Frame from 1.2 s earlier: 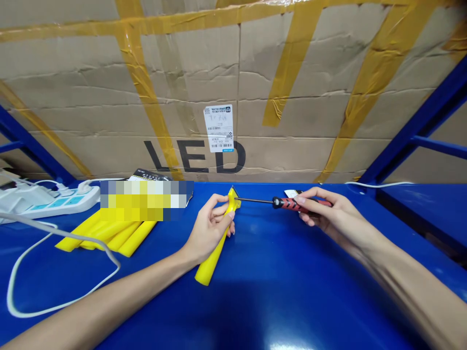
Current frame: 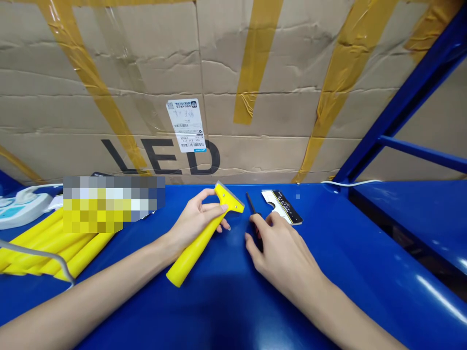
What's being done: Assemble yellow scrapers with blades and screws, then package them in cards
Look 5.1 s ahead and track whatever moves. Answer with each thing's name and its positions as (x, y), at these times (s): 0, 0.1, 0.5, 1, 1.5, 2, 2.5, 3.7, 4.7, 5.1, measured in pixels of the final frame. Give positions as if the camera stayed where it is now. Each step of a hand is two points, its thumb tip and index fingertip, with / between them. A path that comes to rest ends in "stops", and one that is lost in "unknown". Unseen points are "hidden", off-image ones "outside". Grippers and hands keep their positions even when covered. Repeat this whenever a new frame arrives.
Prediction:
yellow scraper: (205, 233) (204, 234) (204, 233) (199, 219) (202, 198) (200, 196) (200, 196) (229, 192) (246, 247) (223, 232)
red and black screwdriver: (258, 224) (275, 245) stops
black and white packaging card: (282, 206) (282, 206) (281, 207) (275, 185) (252, 214) (242, 216) (239, 222) (250, 209) (258, 204) (257, 203)
left hand: (232, 205)/(225, 194) (232, 205)/(226, 196) (226, 203)/(228, 201) (211, 189)/(214, 189) (194, 173)/(193, 167) (195, 173)/(193, 170) (195, 173)/(192, 171) (202, 175)/(201, 177) (217, 190)/(235, 195) (227, 202)/(238, 220)
right hand: (252, 230)/(251, 225) (254, 217)/(256, 214) (281, 218)/(276, 209) (277, 191)/(285, 204) (250, 223)/(275, 244) (235, 226)/(256, 238) (240, 226)/(264, 201) (249, 217)/(253, 193) (260, 203)/(263, 189) (262, 201)/(273, 189)

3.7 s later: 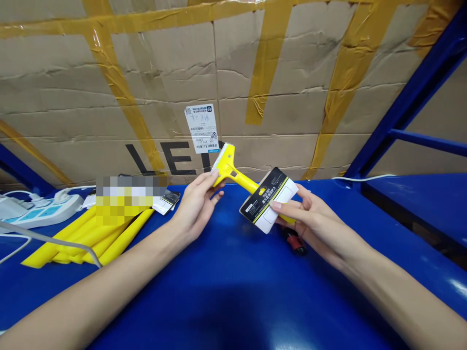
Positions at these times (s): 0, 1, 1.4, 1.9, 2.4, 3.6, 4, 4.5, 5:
yellow scraper: (248, 184) (267, 232) (244, 220) (200, 214) (138, 219) (132, 228) (129, 231) stops
black and white packaging card: (269, 199) (276, 194) (274, 194) (224, 197) (167, 197) (145, 194) (152, 195) (156, 196) (156, 196)
left hand: (222, 170)/(220, 173) (235, 183)/(251, 189) (247, 193)/(256, 211) (201, 225)/(203, 220) (129, 213)/(128, 214) (129, 205)/(118, 207) (141, 213)/(128, 210) (155, 202)/(145, 208) (235, 222)/(229, 224)
right hand: (268, 205)/(269, 186) (278, 193)/(278, 182) (279, 191)/(287, 182) (226, 191)/(233, 180) (175, 194)/(174, 186) (154, 188)/(153, 187) (156, 194)/(160, 188) (180, 198)/(180, 197) (248, 195)/(253, 203)

